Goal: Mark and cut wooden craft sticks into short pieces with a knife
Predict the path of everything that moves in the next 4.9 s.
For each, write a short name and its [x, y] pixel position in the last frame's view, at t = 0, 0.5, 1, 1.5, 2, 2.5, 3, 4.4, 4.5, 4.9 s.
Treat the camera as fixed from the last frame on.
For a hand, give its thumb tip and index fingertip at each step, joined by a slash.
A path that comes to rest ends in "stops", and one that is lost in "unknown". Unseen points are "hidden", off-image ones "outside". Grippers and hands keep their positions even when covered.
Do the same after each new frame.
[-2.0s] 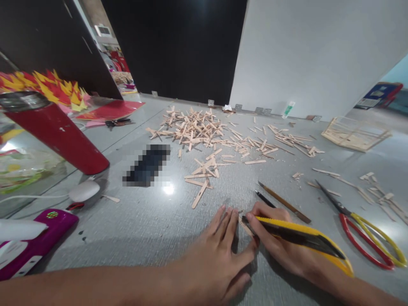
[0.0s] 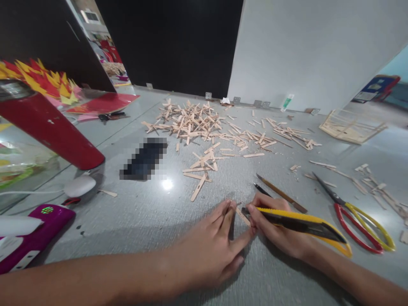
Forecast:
yellow utility knife: [297, 223] [296, 222] [296, 226] [301, 237] [305, 227] [295, 219] [297, 235] [310, 226] [311, 223] [311, 223]
left hand: [245, 260]/[255, 225] [246, 262]/[256, 224] [238, 258]/[253, 228] [236, 258]/[250, 227] [235, 261]/[251, 226] [237, 261]/[251, 226] [237, 259]/[250, 225] [245, 262]/[249, 250] [244, 255]/[249, 247] [246, 260]/[253, 236]
right hand: [247, 207]/[256, 223] [247, 209]/[256, 224] [244, 207]/[258, 222] [247, 213]/[258, 226] [248, 209]/[259, 226] [245, 207]/[254, 222] [244, 212]/[258, 226] [259, 198]/[258, 206] [258, 200]/[262, 213] [254, 204]/[263, 221]

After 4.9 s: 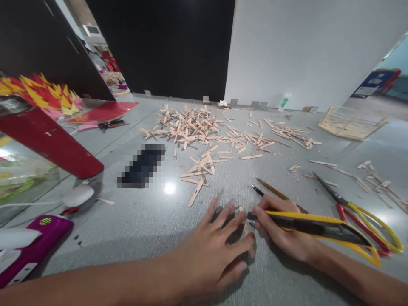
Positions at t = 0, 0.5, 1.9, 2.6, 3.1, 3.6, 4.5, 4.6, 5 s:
yellow utility knife: [310, 226] [311, 226] [291, 217] [292, 221] [291, 219] [295, 232] [298, 224] [295, 219] [291, 218]
wooden craft stick: [246, 228] [237, 226] [244, 222] stops
left hand: [246, 267]/[253, 241] [234, 269]/[243, 238] [240, 255]/[252, 227] [238, 255]/[253, 226] [235, 258]/[253, 225] [231, 251]/[250, 222] [233, 254]/[252, 224] stops
right hand: [252, 208]/[262, 225] [253, 206]/[264, 223] [243, 210]/[251, 224] [242, 210]/[251, 224] [242, 208]/[253, 225] [242, 210]/[259, 227] [245, 208]/[258, 226] [245, 208]/[257, 224] [243, 208]/[255, 224]

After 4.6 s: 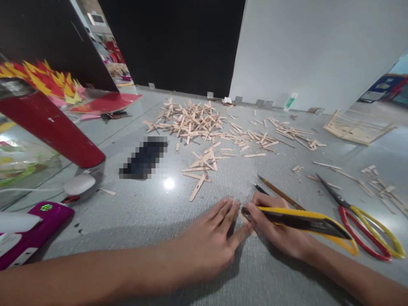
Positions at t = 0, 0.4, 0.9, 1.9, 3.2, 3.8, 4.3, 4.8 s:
yellow utility knife: [298, 219] [295, 218] [294, 215] [301, 241] [315, 224] [295, 255] stops
wooden craft stick: [247, 221] [246, 222] [246, 221] [244, 220] [244, 220] [229, 235] [257, 197] [254, 208]
left hand: [232, 251]/[252, 222] [232, 252]/[252, 222] [233, 252]/[252, 222] [237, 252]/[250, 220] [235, 256]/[246, 228] [208, 234]/[215, 237] [244, 209]/[244, 216] [242, 219]/[242, 218]
right hand: [247, 205]/[259, 223] [244, 206]/[256, 222] [244, 203]/[256, 220] [243, 212]/[258, 226] [254, 203]/[262, 223] [281, 210]/[259, 199] [343, 209]/[363, 227] [365, 213]/[348, 220]

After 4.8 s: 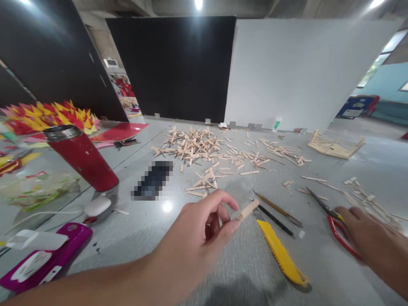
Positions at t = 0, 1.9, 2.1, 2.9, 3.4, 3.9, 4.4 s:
yellow utility knife: [277, 248] hidden [286, 222] [285, 228] [286, 234] [290, 235] [284, 218]
wooden craft stick: [245, 212] [247, 230] [248, 231] [249, 231] [250, 232] [248, 231] [248, 229]
left hand: [237, 222]/[238, 221] [247, 272]/[254, 240] [246, 271]/[255, 239] [246, 270]/[256, 235] [242, 262]/[256, 245] stops

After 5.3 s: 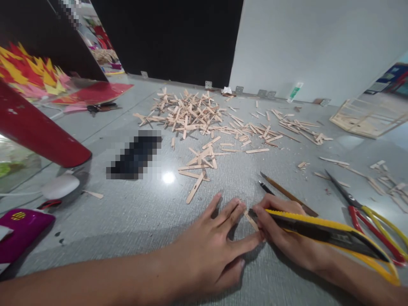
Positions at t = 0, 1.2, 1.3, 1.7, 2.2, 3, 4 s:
yellow utility knife: [322, 232] [330, 240] [326, 234] [320, 235] [320, 250] [319, 231] [317, 252]
left hand: [244, 261]/[263, 232] [241, 253]/[262, 232] [242, 254]/[262, 232] [242, 256]/[262, 232] [237, 254]/[261, 227] [233, 260]/[262, 229] [237, 254]/[259, 229]
right hand: [254, 207]/[264, 227] [257, 208]/[273, 230] [255, 206]/[271, 228] [253, 207]/[266, 228] [253, 211]/[269, 230] [252, 206]/[265, 227] [252, 213]/[265, 232]

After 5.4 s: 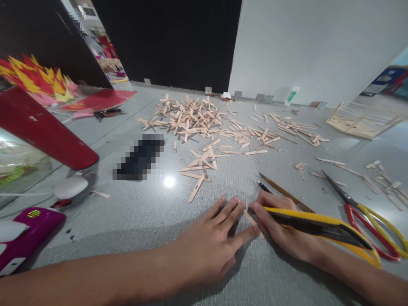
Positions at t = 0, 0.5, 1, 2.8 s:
yellow utility knife: [312, 224] [314, 234] [316, 245] [308, 286]
wooden craft stick: [251, 219] [251, 220] [250, 218] [268, 170]
scissors with red and yellow handles: [354, 204] [354, 204] [354, 204] [393, 190]
left hand: [236, 255]/[260, 227] [239, 253]/[258, 225] [238, 247]/[257, 223] [250, 176]/[238, 211]
right hand: [252, 204]/[265, 224] [251, 206]/[266, 226] [251, 210]/[264, 227] [372, 198]/[366, 202]

